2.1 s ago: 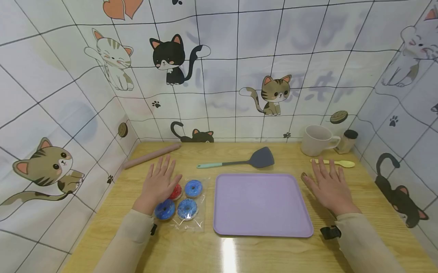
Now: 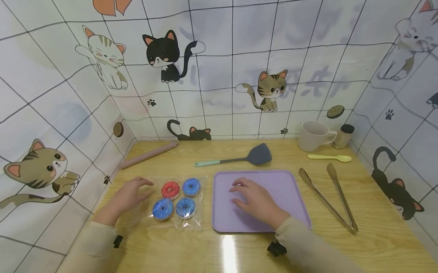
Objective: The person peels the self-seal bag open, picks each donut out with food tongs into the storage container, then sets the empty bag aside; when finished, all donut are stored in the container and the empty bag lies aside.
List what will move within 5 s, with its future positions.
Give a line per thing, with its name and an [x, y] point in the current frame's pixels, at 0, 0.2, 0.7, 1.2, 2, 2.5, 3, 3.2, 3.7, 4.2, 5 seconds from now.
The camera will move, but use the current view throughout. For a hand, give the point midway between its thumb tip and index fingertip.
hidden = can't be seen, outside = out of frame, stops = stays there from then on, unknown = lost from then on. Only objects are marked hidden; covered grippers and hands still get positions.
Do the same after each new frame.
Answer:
left hand: [153, 190] [151, 194] [151, 201] stops
right hand: [234, 197] [226, 202] [209, 215] [200, 225] [199, 226] [200, 225] [203, 223] [205, 221] [210, 222] [204, 210] [200, 208]

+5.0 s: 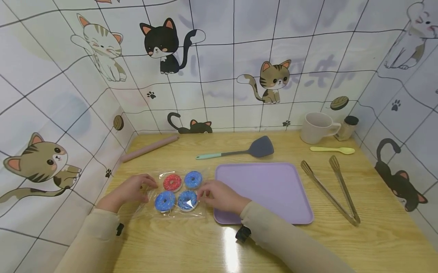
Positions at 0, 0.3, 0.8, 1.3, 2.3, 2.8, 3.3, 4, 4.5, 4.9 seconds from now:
right hand: [201, 201] [206, 199] [213, 198] [216, 198] [211, 189] [207, 186] [208, 186] [215, 186] [217, 187] [219, 189]

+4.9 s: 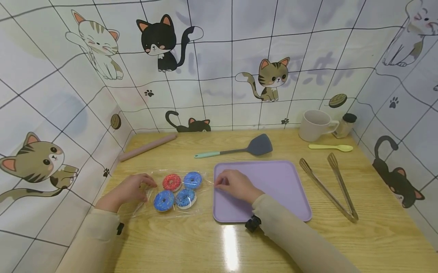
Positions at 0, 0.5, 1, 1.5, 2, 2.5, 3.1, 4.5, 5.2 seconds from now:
left hand: [154, 194] [155, 194] [155, 194] [154, 194] [154, 194] [156, 194] [162, 189] [170, 183] [164, 177]
right hand: [218, 187] [215, 178] [212, 179] [212, 181] [217, 181] [223, 179] [214, 190] [216, 193] [217, 192]

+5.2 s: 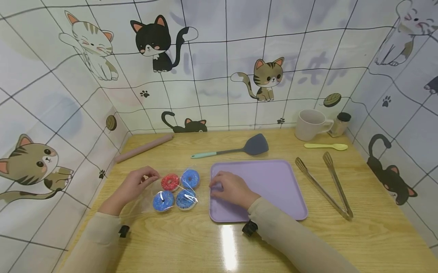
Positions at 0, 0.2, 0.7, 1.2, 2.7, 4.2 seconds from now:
metal food tongs: [330, 186] [330, 186] [330, 186] [330, 186] [330, 185] [296, 174]
right hand: [214, 192] [219, 190] [256, 174] [294, 177] [331, 184] [303, 178]

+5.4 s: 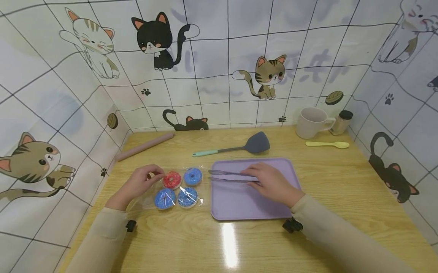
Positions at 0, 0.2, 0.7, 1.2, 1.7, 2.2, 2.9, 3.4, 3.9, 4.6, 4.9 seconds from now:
metal food tongs: [241, 177] [234, 176] [225, 176] [224, 177] [222, 177] [228, 177] [261, 178] [292, 177] [310, 178] [313, 178] [307, 179]
blue donut: [193, 177] [193, 177] [193, 177] [193, 177] [193, 177] [198, 176] [229, 173] [256, 168] [273, 169] stops
right hand: [246, 179] [241, 178] [233, 175] [231, 177] [229, 177] [235, 177] [267, 179] [296, 178] [314, 179] [317, 180] [311, 179]

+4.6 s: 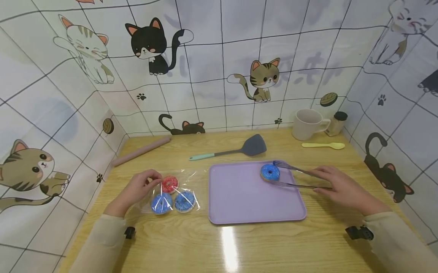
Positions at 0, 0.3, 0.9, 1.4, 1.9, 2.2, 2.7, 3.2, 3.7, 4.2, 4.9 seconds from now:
metal food tongs: [309, 180] [303, 180] [274, 179] [249, 182] [234, 181] [229, 185] [226, 182] [222, 188] [217, 190] [216, 191] [228, 187]
blue donut: [185, 201] [185, 201] [185, 201] [185, 201] [185, 201] [185, 201] [185, 201] [185, 201] [185, 201] [184, 201] [194, 194]
right hand: [313, 181] [307, 181] [284, 181] [258, 182] [241, 181] [235, 185] [233, 183] [228, 187] [223, 189] [222, 190] [232, 186]

